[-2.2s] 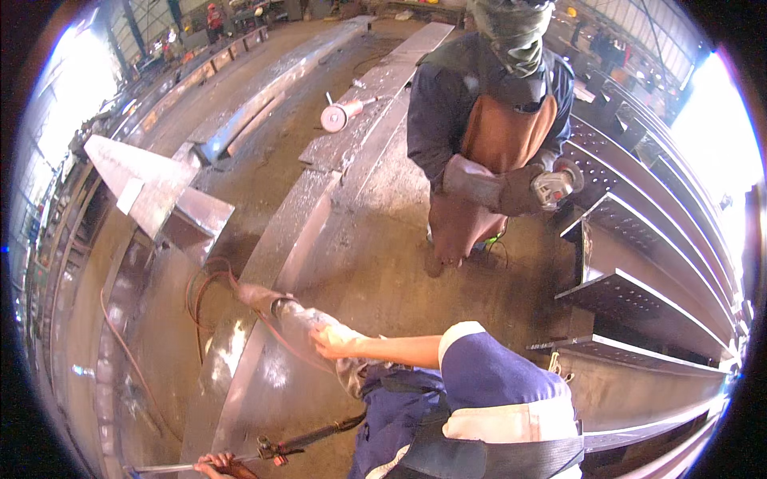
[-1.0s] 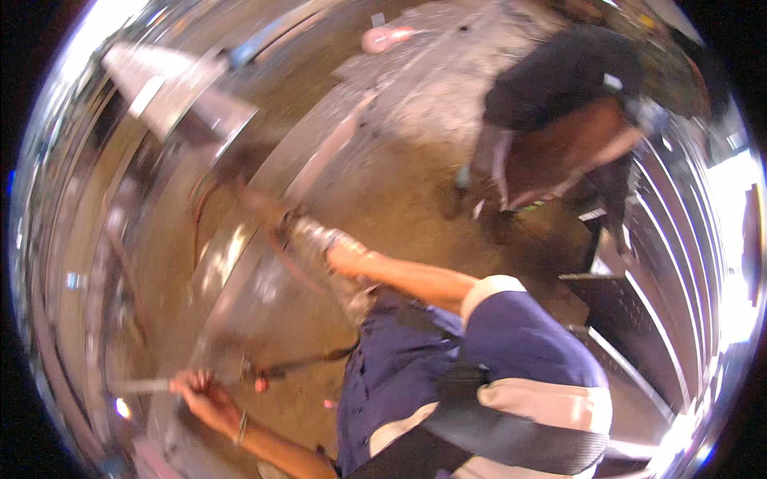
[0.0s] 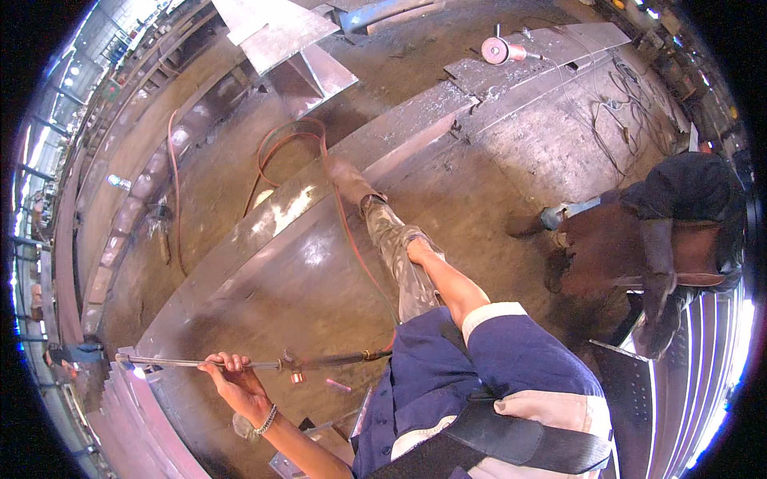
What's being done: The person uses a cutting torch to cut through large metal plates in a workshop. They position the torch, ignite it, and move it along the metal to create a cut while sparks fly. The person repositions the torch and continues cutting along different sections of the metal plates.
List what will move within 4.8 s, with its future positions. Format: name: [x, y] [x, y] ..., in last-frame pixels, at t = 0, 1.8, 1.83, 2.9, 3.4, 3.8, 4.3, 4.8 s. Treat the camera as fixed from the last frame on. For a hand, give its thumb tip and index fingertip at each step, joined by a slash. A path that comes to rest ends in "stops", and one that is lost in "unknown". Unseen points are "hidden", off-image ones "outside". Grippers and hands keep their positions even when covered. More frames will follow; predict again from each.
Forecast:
gas cutting torch: [258, 365] [257, 339] [257, 338] [254, 344] [259, 345] [254, 342] [237, 384] [266, 386]
left hand: [200, 364]/[218, 363] [201, 323]/[211, 325] [201, 320]/[211, 323] [196, 331]/[212, 332] [197, 337]/[214, 335] [197, 329]/[214, 331] [195, 375]/[205, 373] [218, 417]/[235, 402]
right hand: [407, 246]/[410, 245] [583, 152]/[577, 146] [584, 152]/[578, 144] [595, 135]/[587, 130] [422, 215]/[435, 198] [429, 217]/[431, 196] [363, 373]/[303, 335] [341, 378]/[329, 374]

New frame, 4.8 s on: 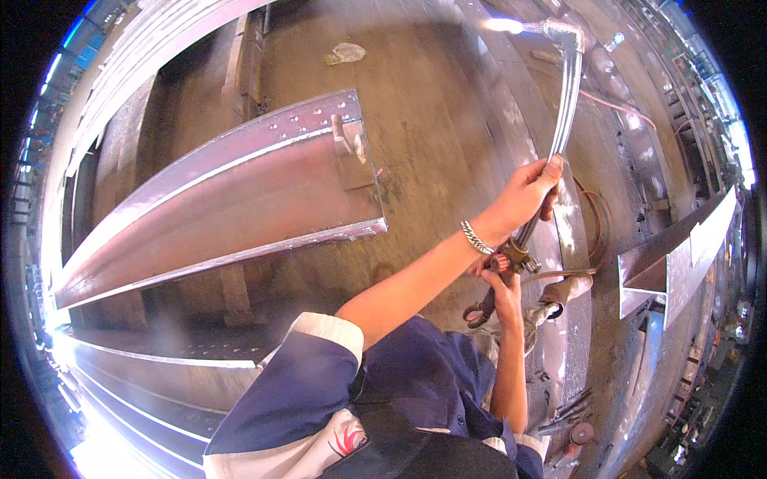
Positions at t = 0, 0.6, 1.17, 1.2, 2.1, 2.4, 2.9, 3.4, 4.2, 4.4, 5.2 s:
gas cutting torch: [536, 216] [541, 252] [528, 254] [527, 254] [514, 247] [519, 257] [521, 261] [513, 259] [515, 257] [512, 256] [502, 256]
left hand: [558, 161]/[558, 192] [331, 110]/[329, 131] [330, 117]/[343, 131] [331, 117]/[343, 131] [345, 154]/[339, 168] [354, 149]/[351, 170] [355, 150]/[350, 164] [358, 159]/[353, 171] stops
right hand: [483, 272]/[487, 258] [488, 294]/[493, 284] [482, 298]/[486, 288] [481, 300]/[485, 290] [478, 294]/[483, 287] [481, 302]/[487, 291] [479, 313]/[482, 302] [476, 312]/[479, 300] [477, 315]/[478, 304] [475, 312]/[476, 301] [471, 313]/[472, 304]

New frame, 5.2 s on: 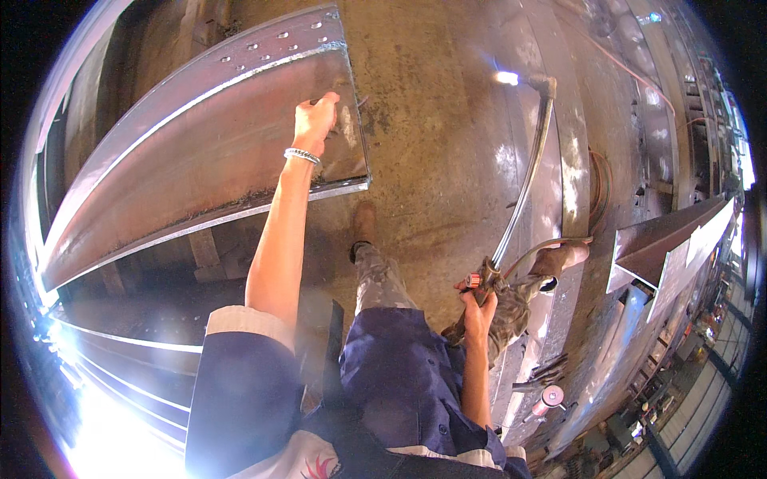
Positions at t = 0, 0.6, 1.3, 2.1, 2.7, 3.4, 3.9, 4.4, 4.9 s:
gas cutting torch: [508, 232] [506, 232] [498, 227] [495, 230] [491, 226] [476, 202] [450, 207] [410, 220] [403, 219]
left hand: [336, 96]/[330, 113] [336, 97]/[331, 113] [339, 96]/[338, 109] [339, 95]/[335, 110] [338, 94]/[336, 111] [228, 175]/[240, 178] [305, 322]/[314, 324] [359, 371]/[360, 374] [364, 385]/[364, 386]
right hand: [465, 294]/[467, 284] [464, 295]/[468, 281] [461, 293]/[463, 282] [460, 294]/[463, 281] [458, 292]/[460, 280] [452, 260]/[452, 252] [441, 257]/[440, 253] [409, 262]/[416, 259] [404, 256]/[412, 255]

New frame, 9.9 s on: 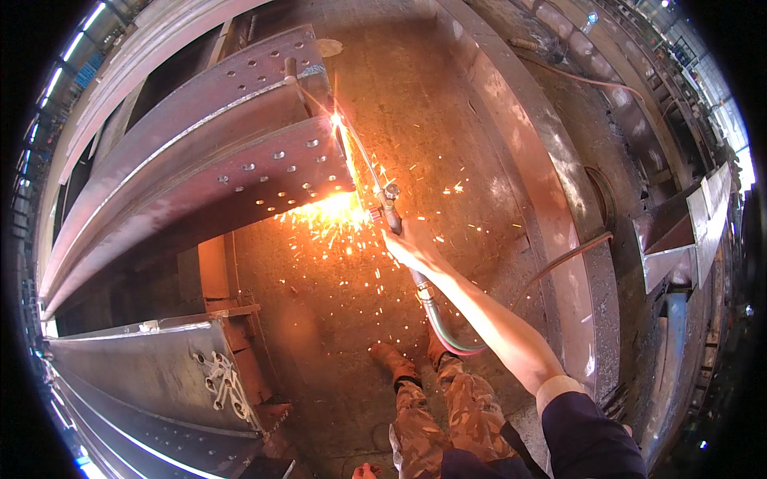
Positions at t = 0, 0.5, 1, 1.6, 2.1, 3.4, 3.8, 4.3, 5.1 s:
gas cutting torch: [381, 193] [381, 194] [387, 199] [383, 198] [383, 202] [385, 215] stops
right hand: [388, 234]/[399, 245] [387, 234]/[397, 243] [390, 236]/[402, 248] [395, 241]/[398, 250] [392, 244]/[398, 254] [390, 254]/[398, 267] [392, 252]/[396, 257] [395, 252]/[400, 261] [396, 258]/[401, 261]

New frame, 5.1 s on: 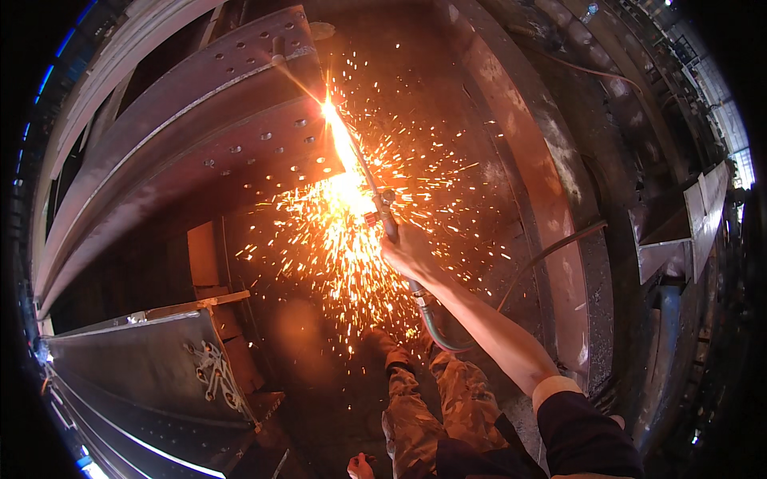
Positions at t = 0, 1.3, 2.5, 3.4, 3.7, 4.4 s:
gas cutting torch: [376, 196] [379, 203] [380, 207] [381, 213] stops
right hand: [387, 241]/[392, 244] [388, 241]/[394, 248] [389, 249]/[395, 259] [389, 255]/[398, 263] [390, 257]/[399, 267] [392, 259]/[399, 256]

